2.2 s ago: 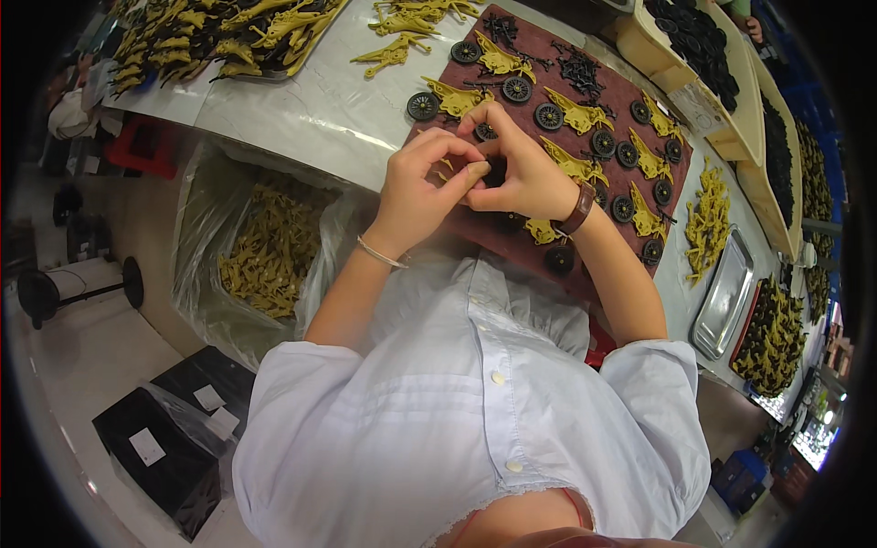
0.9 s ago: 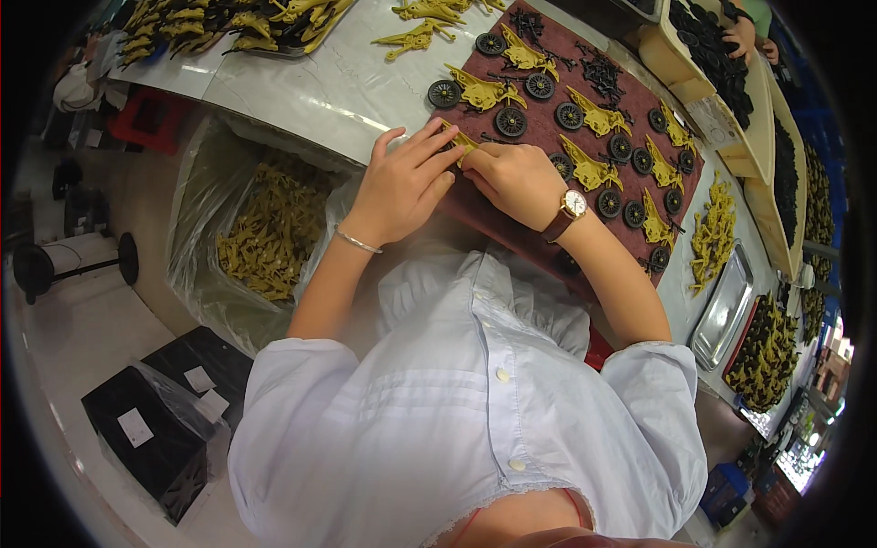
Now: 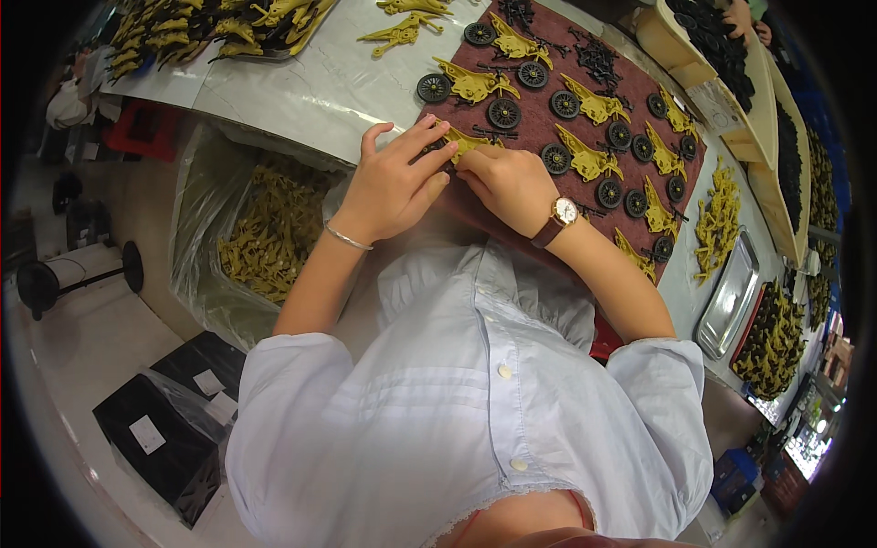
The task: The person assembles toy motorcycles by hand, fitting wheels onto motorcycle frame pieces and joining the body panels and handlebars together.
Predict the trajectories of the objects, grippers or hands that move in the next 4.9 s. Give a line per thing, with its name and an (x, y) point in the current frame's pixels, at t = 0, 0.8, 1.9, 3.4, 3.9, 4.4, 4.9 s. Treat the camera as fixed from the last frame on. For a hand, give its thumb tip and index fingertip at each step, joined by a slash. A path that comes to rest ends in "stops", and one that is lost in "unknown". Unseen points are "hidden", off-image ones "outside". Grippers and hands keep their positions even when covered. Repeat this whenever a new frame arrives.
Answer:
left hand: (439, 178)/(452, 149) (438, 185)/(454, 151) (576, 221)/(582, 194) (530, 248)/(549, 215) (510, 107)/(514, 94) (560, 142)/(565, 128) (604, 89)/(609, 81)
right hand: (467, 175)/(466, 165) (470, 173)/(472, 168) (614, 195)/(593, 209) (553, 251)/(555, 247) (624, 215)/(606, 215) (634, 105)/(635, 97) (624, 104)/(628, 105)

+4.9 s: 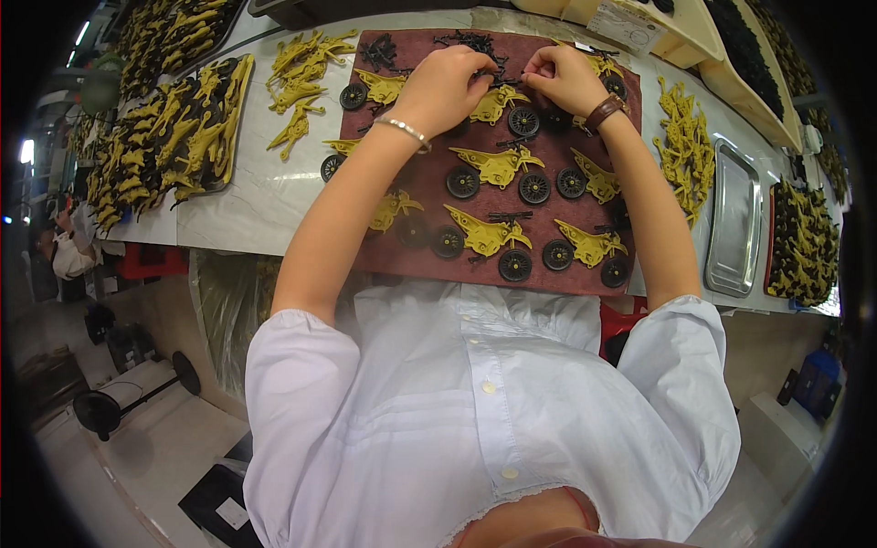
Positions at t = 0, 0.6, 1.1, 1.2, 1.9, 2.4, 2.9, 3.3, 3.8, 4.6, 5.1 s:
handful of small black plastic parts: hidden (587, 75) (560, 61) (556, 62) (554, 71) (553, 77) (543, 119) (530, 110) hidden hidden hidden
left hand: (490, 83)/(492, 71) (486, 63)/(482, 53) (495, 56)/(498, 54) (491, 57)/(496, 59) (481, 113)/(494, 85) (489, 111)/(508, 83) (512, 117)/(507, 107) (482, 120)/(476, 113) unknown
right hand: (528, 82)/(535, 80) (579, 46)/(574, 53) (528, 56)/(521, 56) (517, 63)/(512, 63) (505, 82)/(508, 75) (528, 45)/(512, 62) (526, 71)/(502, 92) (503, 118)/(503, 107) (495, 122)/(496, 118) (502, 119)/(502, 113) (503, 123)/(503, 116)

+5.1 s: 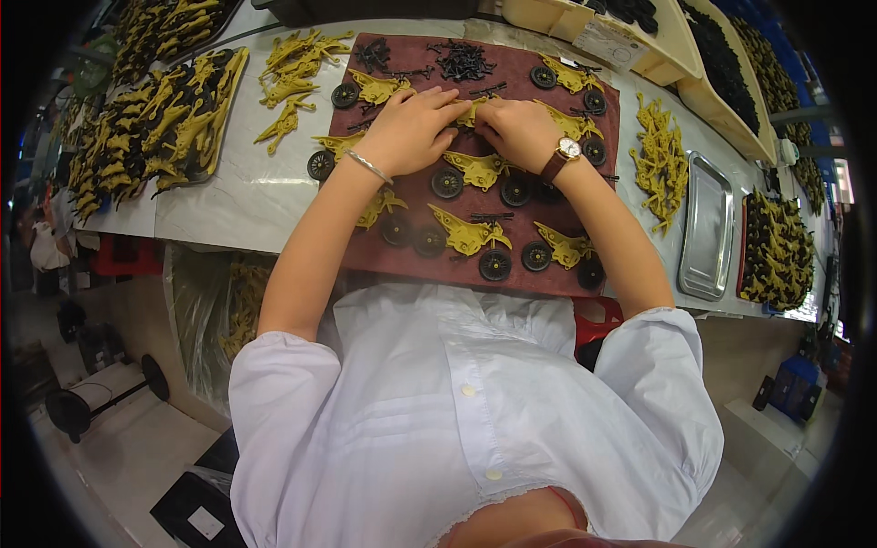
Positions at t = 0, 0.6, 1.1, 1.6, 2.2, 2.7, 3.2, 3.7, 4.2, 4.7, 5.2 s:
handful of small black plastic parts: hidden (531, 117) (549, 176) hidden hidden hidden (562, 222) (617, 262) (610, 271) (604, 280) (618, 248)
left hand: (448, 133)/(467, 103) (452, 136)/(469, 103) (501, 173)/(504, 159) (475, 189)/(478, 162) (466, 203)/(476, 171) (461, 203)/(472, 174) (552, 231)/(546, 214) (571, 251)/(567, 241) (554, 271)/(564, 246) (555, 270)/(572, 247) (604, 259)/(609, 234)
right hand: (486, 129)/(486, 123) (508, 116)/(503, 107) (516, 170)/(512, 136) (497, 184)/(495, 172) (496, 190)/(493, 183) (497, 190)/(493, 182) (541, 229)/(555, 179) (588, 260)/(589, 232) (572, 276)/(569, 262) (588, 269)/(587, 245) (655, 219)/(613, 179)

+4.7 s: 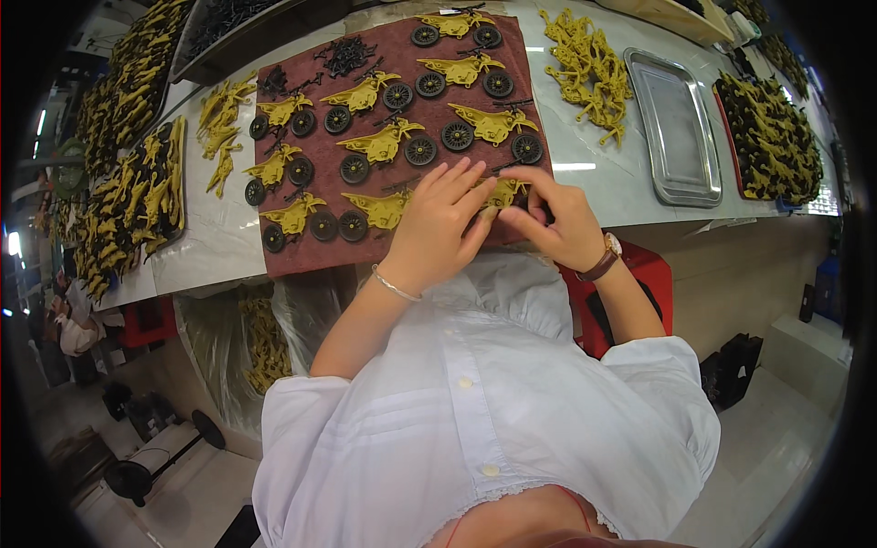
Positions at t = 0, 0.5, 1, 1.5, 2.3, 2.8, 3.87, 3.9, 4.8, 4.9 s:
handful of small black plastic parts: (543, 210) (533, 166) (527, 161) (539, 131) (529, 131) (522, 130) hidden hidden hidden (503, 71)
left hand: (483, 215)/(495, 185) (525, 185)/(520, 156) (514, 167)/(510, 155) (481, 140)/(478, 128) (475, 156)/(482, 122) (517, 145)/(521, 121) (454, 89)/(453, 74) (453, 88)/(453, 73) (457, 84)/(463, 65) (475, 79)/(478, 61)
right hand: (518, 203)/(511, 178) (555, 116)/(507, 98) (537, 104)/(496, 101) (505, 137)/(504, 131) (503, 145)/(502, 139) (522, 63)/(484, 88) (478, 80)/(473, 68) (479, 80)/(473, 70) (481, 35)/(464, 48) (489, 13)/(461, 38)

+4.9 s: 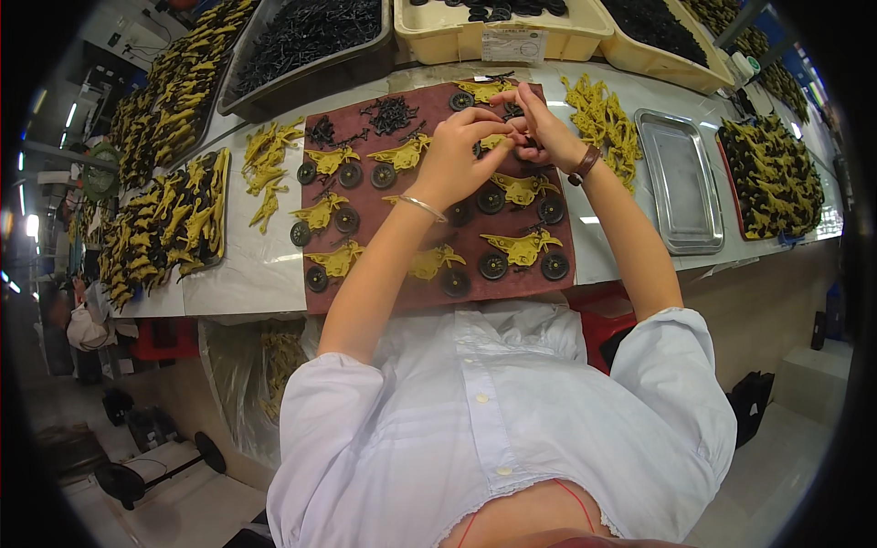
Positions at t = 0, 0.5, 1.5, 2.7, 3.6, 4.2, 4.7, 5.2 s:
yellow toy motorcycle half with black wheels and handlebar: (429, 203) (429, 203) (429, 203) (429, 203) (429, 203) (438, 196) (461, 214) (456, 248)
yellow motorcycle body panel: hidden hidden hidden hidden hidden (620, 169) (497, 190) (475, 236)
left hand: (506, 149)/(509, 131) (509, 133)/(504, 129) (469, 100)/(471, 79) (370, 128)/(372, 111) (402, 215)/(390, 202) (405, 189)/(403, 184) (425, 200)/(450, 192) (428, 218)/(468, 212)
right hand: (519, 87)/(493, 107) (518, 93)/(495, 113) (493, 94)/(492, 87) (395, 57)/(389, 78) (628, 168)/(638, 164) (623, 161)/(635, 162) (538, 218)/(529, 192) (521, 245)/(492, 225)

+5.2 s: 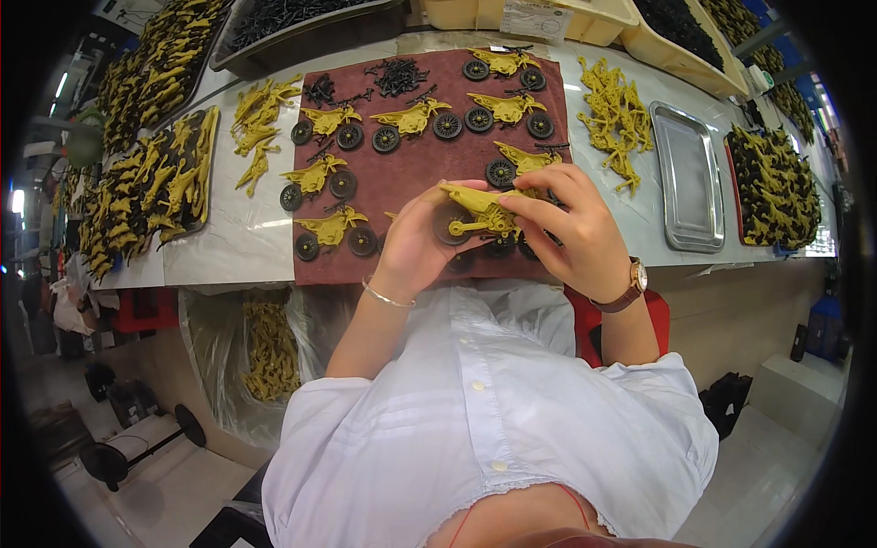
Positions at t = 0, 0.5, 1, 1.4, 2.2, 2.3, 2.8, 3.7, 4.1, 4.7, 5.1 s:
yellow toy motorcycle half with black wheels and handlebar: (486, 222) (485, 224) (502, 226) (503, 229) (507, 232) (507, 232) (504, 237) (502, 208) (509, 203) (506, 210) (508, 211)
yellow motorcycle body panel: (489, 210) (486, 213) (502, 219) (501, 223) (506, 226) (507, 226) (506, 231) (508, 201) (514, 200) (510, 207) (512, 207)
left hand: (437, 188)/(478, 184) (433, 188)/(476, 185) (483, 220)/(488, 200) (484, 222)/(492, 197) (482, 224)/(489, 200) (482, 224)/(489, 198) (459, 220)/(474, 201) (483, 208)/(487, 195) (490, 227)/(489, 217) (479, 221)/(475, 200) (479, 227)/(471, 199)
right hand: (536, 224)/(510, 200) (529, 231)/(509, 209) (530, 223)/(554, 162) (531, 228)/(530, 200) (536, 235)/(534, 204) (535, 235)/(535, 203) (536, 239)/(534, 203) (531, 217)/(538, 188) (519, 229)/(521, 199) (511, 239)/(511, 207) (511, 240)/(514, 209)

